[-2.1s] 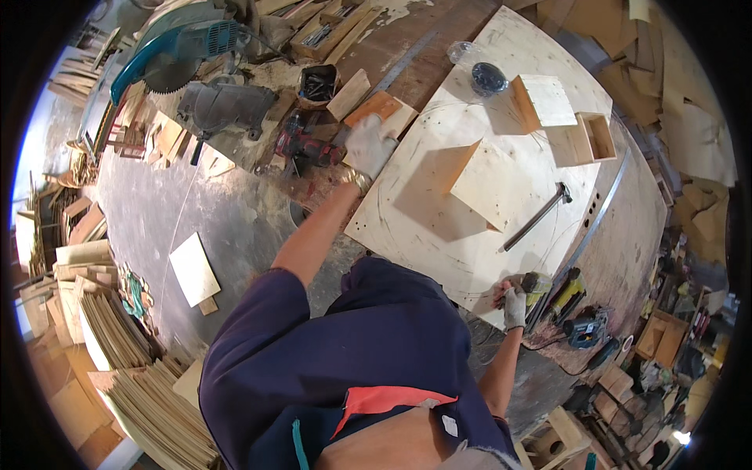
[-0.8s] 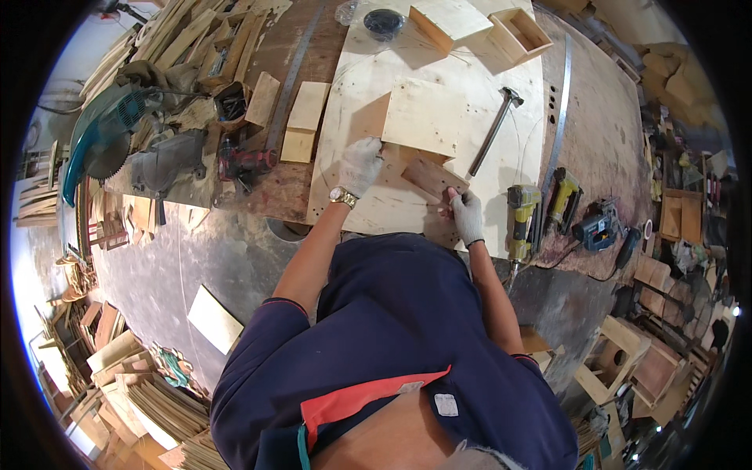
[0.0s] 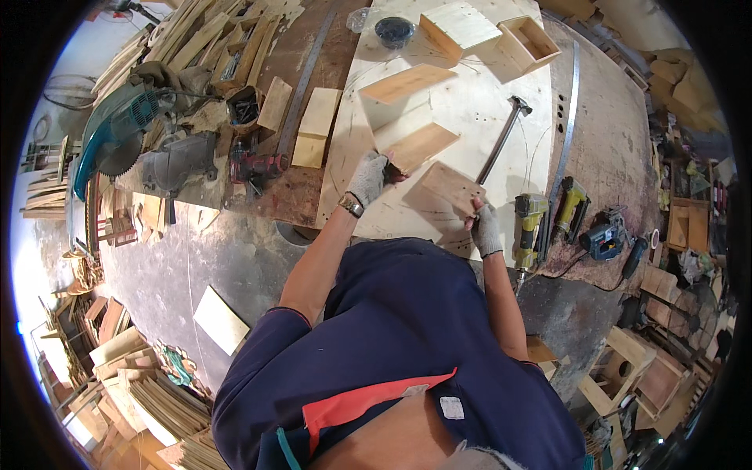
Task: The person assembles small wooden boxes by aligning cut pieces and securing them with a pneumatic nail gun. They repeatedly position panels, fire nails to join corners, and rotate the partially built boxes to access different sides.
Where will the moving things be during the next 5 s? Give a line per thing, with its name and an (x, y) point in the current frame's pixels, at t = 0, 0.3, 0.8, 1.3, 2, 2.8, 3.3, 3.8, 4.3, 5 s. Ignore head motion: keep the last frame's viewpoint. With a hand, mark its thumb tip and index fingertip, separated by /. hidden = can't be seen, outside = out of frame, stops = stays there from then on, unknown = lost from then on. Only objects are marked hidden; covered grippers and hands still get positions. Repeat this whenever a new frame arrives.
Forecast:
partly built plywood box: (408, 115) (376, 137) (402, 158) (406, 160) (406, 160) (404, 173) (405, 169) (413, 167) (422, 166) (438, 168)
reddish wooden panel with holes: (452, 188) (460, 185) (487, 179) (460, 185) (426, 224) (422, 197) (418, 198) (423, 193) stops
left hand: (391, 156)/(393, 154) (377, 174)/(393, 184) (430, 186)/(434, 200) (415, 161)/(424, 156) (387, 219)/(396, 218) (393, 192)/(377, 175) (394, 191)/(377, 178) (444, 199)/(436, 176) (443, 189)/(427, 185) (429, 196)/(416, 183)
right hand: (476, 196)/(469, 197) (483, 195)/(474, 192) (502, 193)/(501, 192) (492, 189)/(496, 172) (453, 229)/(450, 212) (455, 195)/(442, 185) (447, 194)/(434, 187) (464, 193)/(453, 170) (437, 192)/(434, 180) (435, 193)/(428, 184)

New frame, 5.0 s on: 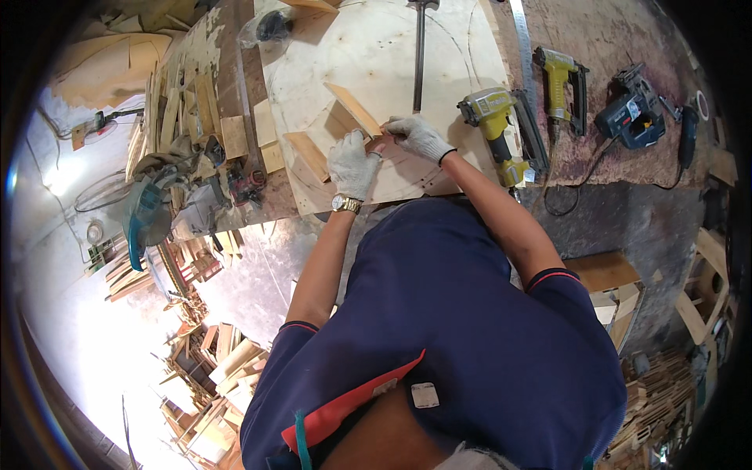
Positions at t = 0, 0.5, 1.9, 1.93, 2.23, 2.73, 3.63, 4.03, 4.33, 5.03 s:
partly built plywood box: (334, 129) (337, 128) (331, 131) (331, 132) (329, 129) (327, 128) (329, 127) (331, 128) (328, 128) (288, 142)
reddish wooden panel with holes: (374, 142) (375, 145) (376, 151) (377, 151) (377, 147) (378, 147) (371, 147) (372, 148) (370, 147) (319, 139)
large yellow pneumatic nail gun: (498, 127) (498, 127) (434, 121) (433, 120) (431, 114) (431, 114) (436, 117) (433, 119) (439, 112) (471, 125)
left hand: (382, 145)/(361, 140) (382, 142)/(361, 144) (382, 147)/(364, 147) (383, 148)/(365, 147) (382, 146)/(365, 144) (384, 145)/(367, 142) (391, 148)/(360, 135) (398, 153)/(361, 137) (400, 154)/(360, 136) (276, 126)/(287, 120)
right hand: (395, 136)/(383, 132) (417, 133)/(411, 119) (429, 126)/(425, 126) (430, 127)/(425, 127) (428, 122)/(423, 122) (430, 122)/(425, 122) (435, 127)/(428, 124) (430, 129)/(425, 126) (435, 120)/(430, 120) (467, 126)/(489, 107)

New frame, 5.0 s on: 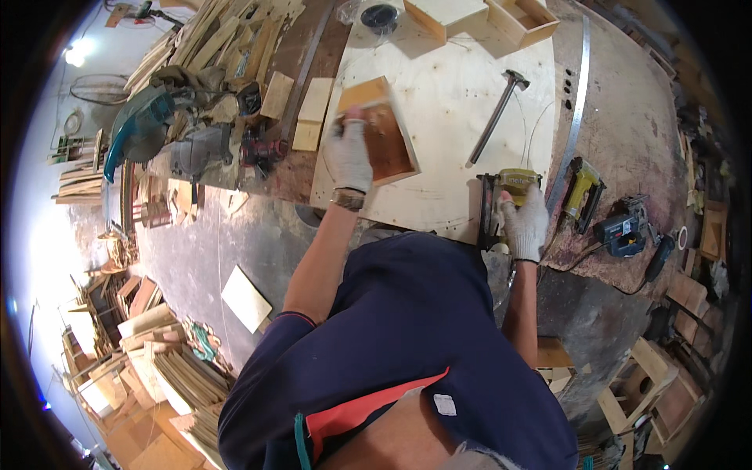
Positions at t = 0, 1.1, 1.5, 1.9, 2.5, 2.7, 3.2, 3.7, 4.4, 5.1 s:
partly built plywood box: (378, 132) (413, 138) (416, 133) (418, 145) (416, 148) (414, 150) (415, 148) (414, 149) (421, 151) (423, 150)
reddish wooden panel with holes: (383, 143) (404, 142) (405, 143) (395, 157) (404, 157) stops
large yellow pneumatic nail gun: (512, 195) (504, 233) (504, 233) (504, 233) (504, 233) (504, 233) (504, 233) (504, 233) (544, 211) (408, 109)
left hand: (354, 109)/(360, 110) (415, 188)/(412, 181) (425, 161)/(391, 111) (415, 165)/(384, 126) (413, 163)/(392, 126) (412, 163)/(390, 124) (418, 165)/(391, 122) (413, 166)/(390, 125) stops
right hand: (504, 194)/(527, 186) (437, 157)/(439, 100) (426, 153)/(400, 101) (415, 167)/(390, 120) (423, 164)/(397, 117) (423, 164)/(396, 117) (422, 165)/(395, 118) (420, 167)/(394, 116) (542, 224)/(544, 221) (472, 139)/(474, 112)

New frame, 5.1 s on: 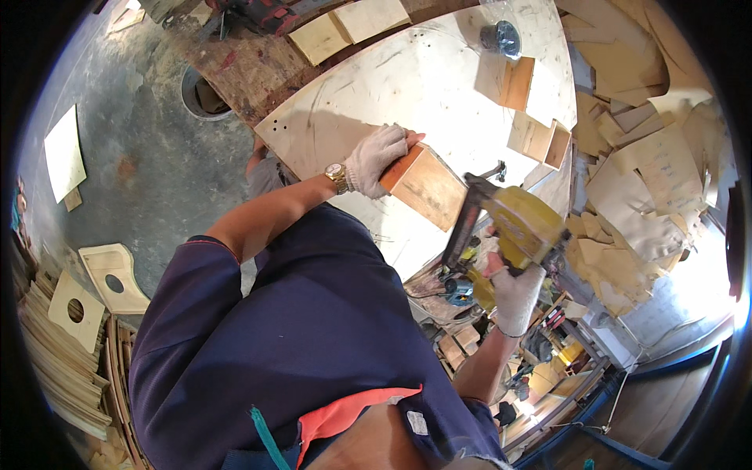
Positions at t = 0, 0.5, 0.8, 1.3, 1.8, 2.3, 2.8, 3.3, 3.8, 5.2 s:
partly built plywood box: (428, 186) (417, 183) (419, 183) (424, 170) (421, 172) (441, 118) (427, 134) (430, 136) (433, 138) (434, 146)
reddish wooden panel with holes: (399, 168) (397, 168) (395, 168) (396, 170) (395, 170) (411, 139) (417, 110) (419, 110) (423, 109) (432, 108)
large yellow pneumatic nail gun: (512, 233) (479, 198) (483, 200) (460, 213) (468, 224) (495, 275) (463, 274) (464, 231) (458, 221) (443, 249)
left hand: (405, 182)/(420, 137) (403, 179)/(424, 134) (404, 179)/(424, 136) (405, 178)/(426, 133) (409, 180)/(426, 136) (425, 164)/(468, 152) (377, 145)/(401, 123) (379, 148)/(403, 131) (381, 150)/(404, 133) (399, 161)/(414, 130)
right hand: (495, 253)/(506, 232) (467, 225)/(478, 208) (471, 227)/(479, 209) (458, 245)/(462, 230) (458, 254)/(471, 233) (472, 283)/(488, 274) (443, 274)/(462, 262) (445, 228)/(458, 216) (435, 226)/(451, 210) (425, 252)/(441, 243)

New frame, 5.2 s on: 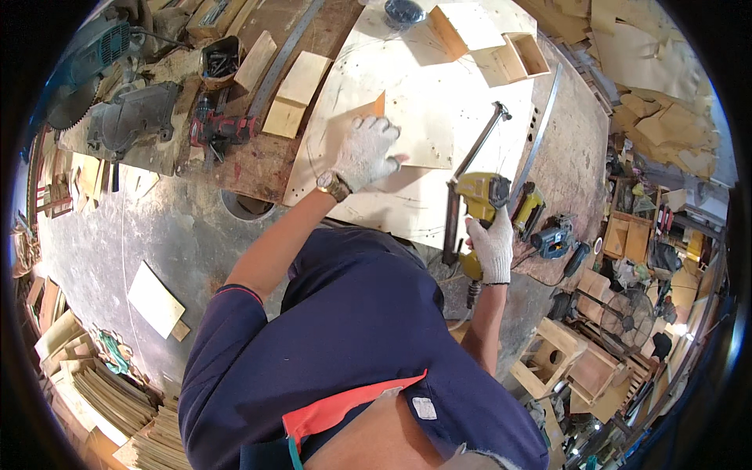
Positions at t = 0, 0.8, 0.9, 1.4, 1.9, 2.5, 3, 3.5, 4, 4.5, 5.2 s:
partly built plywood box: (416, 132) (410, 138) (402, 150) (404, 137) (417, 139) (417, 139) (411, 138) (400, 131) stops
reddish wooden panel with holes: (376, 108) (381, 127) (377, 142) (375, 140) (398, 140) (398, 140) (396, 141) (388, 135) (389, 133) (397, 126) (390, 133)
pale rectangular wooden panel: (303, 78) (303, 78) (303, 78) (294, 75) (427, 162) (406, 186) (416, 177) (412, 167) (408, 172) (411, 161) (412, 165)
left hand: (401, 161)/(395, 131) (400, 178)/(397, 173) (397, 200)/(393, 192) (297, 100)/(277, 86) (397, 190)/(394, 160) (359, 190)/(357, 173) (403, 192)/(403, 183) (401, 171)/(400, 165) (392, 179)/(394, 173) (396, 170)/(408, 161) (407, 170)/(407, 160)
right hand: (470, 219)/(482, 204) (456, 193)/(469, 183) (454, 187)/(467, 179) (431, 157)/(443, 146) (467, 196)/(476, 174) (433, 178)/(437, 178) (437, 172)/(431, 172) (438, 158)/(428, 157) (431, 162)/(427, 157) stops

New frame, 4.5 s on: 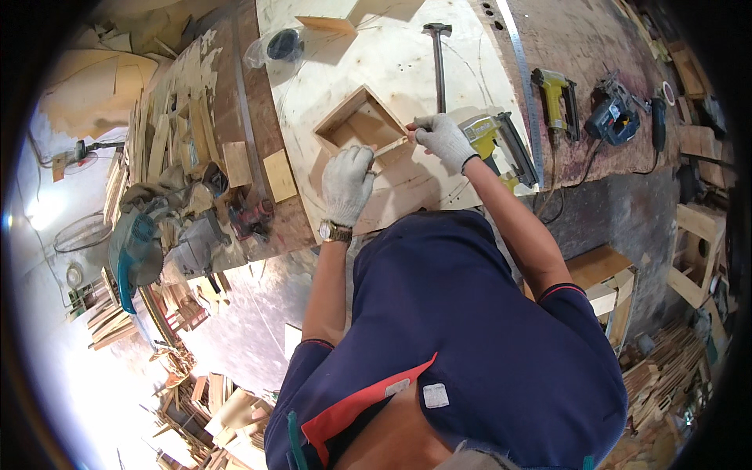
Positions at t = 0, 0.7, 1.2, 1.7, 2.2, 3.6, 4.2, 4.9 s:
reddish wooden panel with holes: (325, 146) (332, 151) (333, 158) stops
large yellow pneumatic nail gun: (491, 143) (491, 143) (491, 143) (491, 143) (491, 143) (491, 143) (484, 142) (475, 124)
left hand: (370, 169)/(373, 156) (395, 155)/(387, 148) (410, 144)/(396, 144) (406, 145)/(392, 145) (398, 146)/(390, 146) (402, 150)/(389, 151) (402, 152)/(387, 152) (390, 163)/(380, 155)
right hand: (410, 132)/(410, 131) (409, 132)/(410, 133) (407, 131)/(409, 136) (402, 134)/(404, 137) (397, 133)/(402, 140) (404, 134)/(404, 137) (468, 173)/(482, 147) (463, 128)/(461, 127)

